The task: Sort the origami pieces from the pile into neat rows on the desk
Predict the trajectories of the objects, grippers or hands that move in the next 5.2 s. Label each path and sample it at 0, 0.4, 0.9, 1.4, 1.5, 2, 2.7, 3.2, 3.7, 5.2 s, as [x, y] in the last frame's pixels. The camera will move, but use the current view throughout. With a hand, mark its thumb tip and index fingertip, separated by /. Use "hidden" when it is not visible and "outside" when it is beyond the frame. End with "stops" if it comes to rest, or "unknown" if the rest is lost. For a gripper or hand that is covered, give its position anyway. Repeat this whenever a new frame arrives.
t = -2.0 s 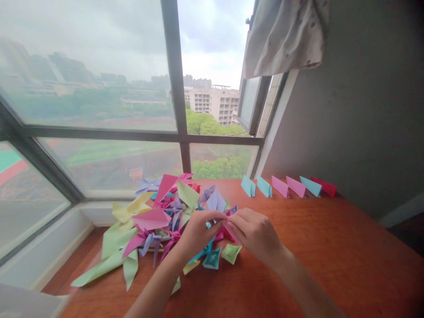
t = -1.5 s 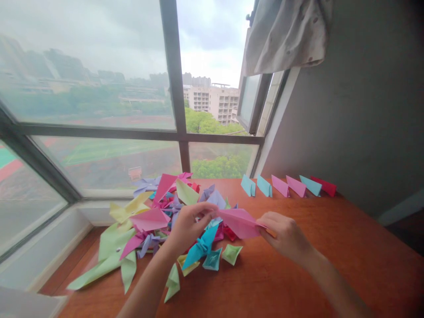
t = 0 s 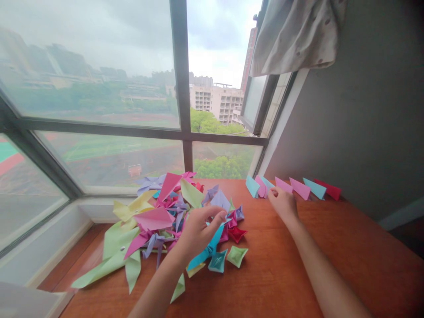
lavender paper airplane: [220, 199] [220, 199] [220, 199] [223, 205] [223, 205] [248, 205] [239, 210] [245, 225] [240, 212] [281, 188]
left hand: [225, 214]/[228, 222] [217, 214]/[221, 213] [177, 199]/[180, 196] [212, 216]/[217, 212] [212, 216]/[217, 212] [217, 209]/[217, 195] [216, 209]/[218, 207] [226, 222]/[233, 223] [211, 208]/[213, 205] [216, 210]/[219, 209]
right hand: [270, 193]/[269, 192] [251, 208]/[248, 213] [251, 209]/[247, 212] [225, 223]/[219, 207] [221, 223]/[218, 207] [260, 202]/[260, 194] [254, 210]/[249, 208] [237, 224]/[232, 222] [252, 212]/[248, 213] [293, 192]/[290, 193]

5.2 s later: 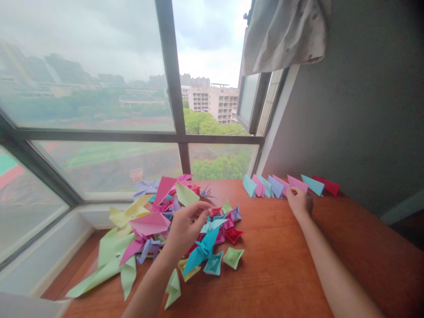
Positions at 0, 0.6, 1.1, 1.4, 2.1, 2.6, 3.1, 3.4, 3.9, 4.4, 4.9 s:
pink paper airplane: [150, 223] [150, 223] [153, 224] [167, 207] [237, 217] [237, 223] [235, 219] [230, 213] [264, 183] [297, 182] [293, 186]
left hand: [209, 212]/[212, 211] [180, 204]/[185, 199] [143, 220]/[147, 221] [156, 209]/[158, 208] [218, 220]/[222, 215] [227, 226]/[233, 225] [217, 219]/[223, 218] [210, 214]/[215, 210] [205, 209]/[207, 207] [212, 214]/[216, 214] [210, 214]/[213, 214]
right hand: [290, 190]/[288, 191] [260, 206]/[258, 210] [260, 206]/[258, 211] [256, 203]/[254, 208] [247, 216]/[243, 216] [239, 225]/[234, 216] [246, 220]/[240, 219] [252, 214]/[247, 213] [277, 195]/[276, 196] [303, 190]/[303, 189] [299, 193]/[298, 192]

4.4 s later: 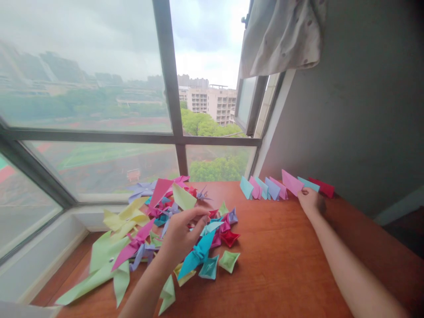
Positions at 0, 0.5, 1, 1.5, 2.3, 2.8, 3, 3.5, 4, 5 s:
light green paper airplane: [184, 197] [184, 197] [184, 197] [184, 197] [184, 197] [203, 192] [224, 206] [232, 223] [230, 216] [227, 218]
left hand: [207, 217]/[211, 217] [206, 217]/[209, 217] [206, 217]/[210, 217] [200, 217]/[204, 215] [181, 190]/[188, 187] [192, 191]/[195, 191] [210, 207]/[213, 206] [218, 224]/[222, 222] [213, 220]/[216, 220] [205, 217]/[207, 214]
right hand: [299, 192]/[299, 191] [295, 195]/[295, 194] [301, 191]/[300, 191] [250, 205]/[246, 206] [244, 214]/[241, 217] [245, 212]/[241, 217] [248, 212]/[241, 210] [243, 223]/[239, 223] [244, 224]/[241, 214] [245, 219]/[242, 222]

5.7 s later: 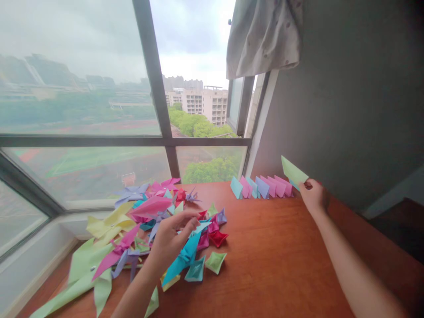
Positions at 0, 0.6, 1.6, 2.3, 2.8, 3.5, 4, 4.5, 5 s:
light green paper airplane: [294, 174] [293, 184] stops
deep pink paper airplane: [152, 208] [152, 208] [152, 208] [156, 205] [212, 206] [217, 225] [216, 213] [221, 217] [213, 216]
left hand: [197, 221]/[200, 219] [203, 226]/[207, 227] [190, 220]/[193, 217] [145, 209]/[145, 213] [191, 211]/[200, 207] [205, 226]/[209, 227] [199, 216]/[201, 215] [212, 228]/[218, 228] [194, 216]/[196, 215]
right hand: [301, 184]/[301, 185] [299, 192]/[299, 193] [242, 204]/[240, 205] [241, 205]/[239, 205] [241, 206]/[235, 204] [230, 220]/[227, 218] [235, 211]/[233, 207] [222, 228]/[216, 228] [231, 217]/[225, 217]

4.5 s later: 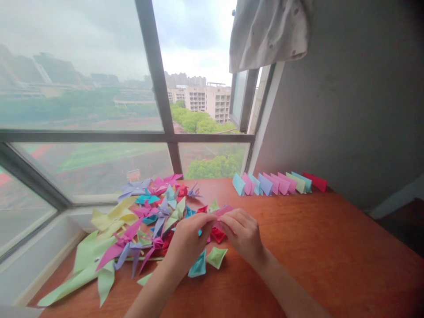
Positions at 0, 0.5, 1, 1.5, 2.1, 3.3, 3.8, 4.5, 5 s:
deep pink paper airplane: [222, 213] [214, 211] [214, 212] [277, 189] [314, 176] hidden [312, 183] stops
left hand: [213, 223]/[219, 224] [195, 211]/[197, 210] [194, 210]/[196, 208] [200, 210]/[200, 206] [207, 216]/[210, 212] [207, 217]/[211, 213] [200, 212]/[203, 209] [193, 292]/[202, 283] [194, 293]/[204, 288]
right hand: [223, 224]/[217, 223] [232, 213]/[227, 213] [234, 214]/[231, 207] unknown

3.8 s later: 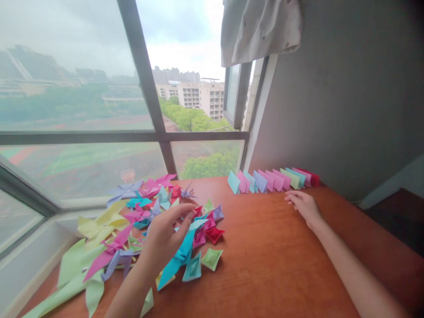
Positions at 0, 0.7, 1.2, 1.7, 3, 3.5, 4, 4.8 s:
bright blue paper crane: [180, 256] [180, 256] [180, 256] [180, 256] [232, 310] outside [232, 302] [252, 231]
left hand: [193, 216]/[196, 212] [186, 299]/[196, 290] [188, 300]/[198, 293] [191, 303]/[203, 302] outside outside outside outside
right hand: [289, 196]/[285, 194] [226, 254]/[220, 252] [227, 254]/[221, 251] [203, 244]/[197, 244] [248, 310]/[250, 290] outside [264, 278]/[262, 277] [256, 238]/[259, 246]

